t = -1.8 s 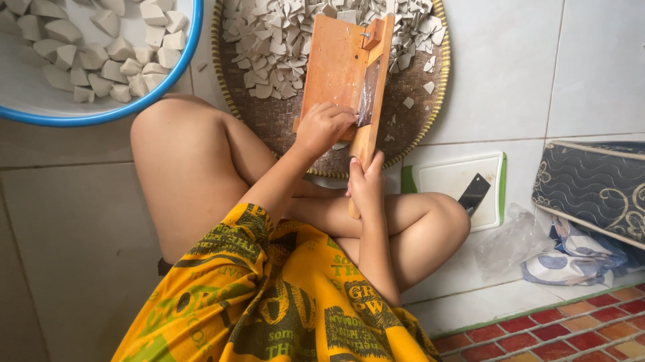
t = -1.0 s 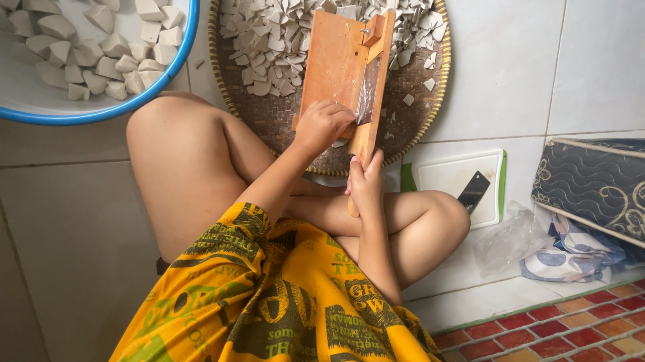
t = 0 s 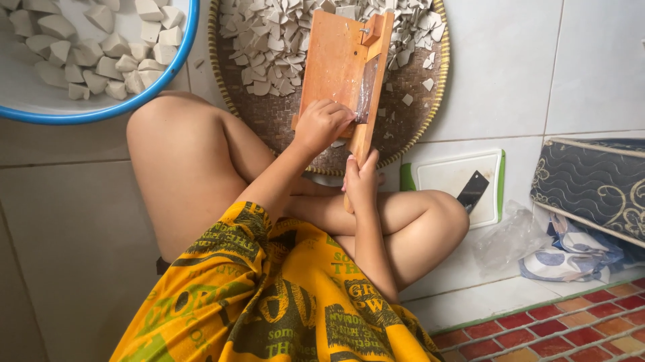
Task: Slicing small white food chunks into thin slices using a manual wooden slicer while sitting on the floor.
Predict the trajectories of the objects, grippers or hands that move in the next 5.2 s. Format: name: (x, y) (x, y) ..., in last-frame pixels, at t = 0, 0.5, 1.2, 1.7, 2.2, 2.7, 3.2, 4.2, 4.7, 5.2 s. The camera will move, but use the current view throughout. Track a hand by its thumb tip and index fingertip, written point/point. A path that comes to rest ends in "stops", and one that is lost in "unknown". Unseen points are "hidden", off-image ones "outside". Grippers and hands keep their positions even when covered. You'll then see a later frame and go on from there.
left hand: (352, 118)/(350, 118) (353, 117)/(351, 120) (350, 116)/(345, 117) (351, 119)/(346, 118) (353, 119)/(351, 109) (349, 117)/(350, 110) (394, 92)/(405, 82) (122, 42)/(120, 26) (117, 22)/(104, 7) outside
right hand: (351, 157)/(359, 152) (359, 158)/(366, 149) (355, 158)/(361, 151) (352, 158)/(359, 150) (351, 158)/(359, 152) (351, 158)/(359, 151) (357, 159)/(361, 146) (375, 163)/(382, 149) (353, 173)/(362, 172) (348, 171)/(359, 171)

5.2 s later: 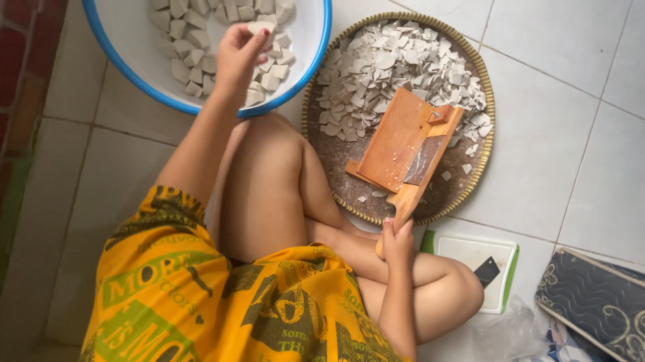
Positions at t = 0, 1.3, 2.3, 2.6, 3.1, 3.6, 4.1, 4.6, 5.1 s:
wooden lever slicer: (408, 151) (404, 149) (407, 151) (411, 152) (412, 153) (410, 151) (404, 149) (394, 146) (400, 147)
white food chunk: (261, 29) (407, 167) stops
left hand: (265, 33)/(261, 33) (402, 175)/(414, 164) (407, 173)/(414, 170) stops
right hand: (388, 220)/(396, 223) (385, 218)/(397, 214) (394, 218)/(399, 214) (404, 220)/(407, 216) (409, 220)/(410, 217) (401, 219)/(404, 215) (389, 215)/(397, 214) (380, 216)/(387, 215) (387, 209)/(392, 211)

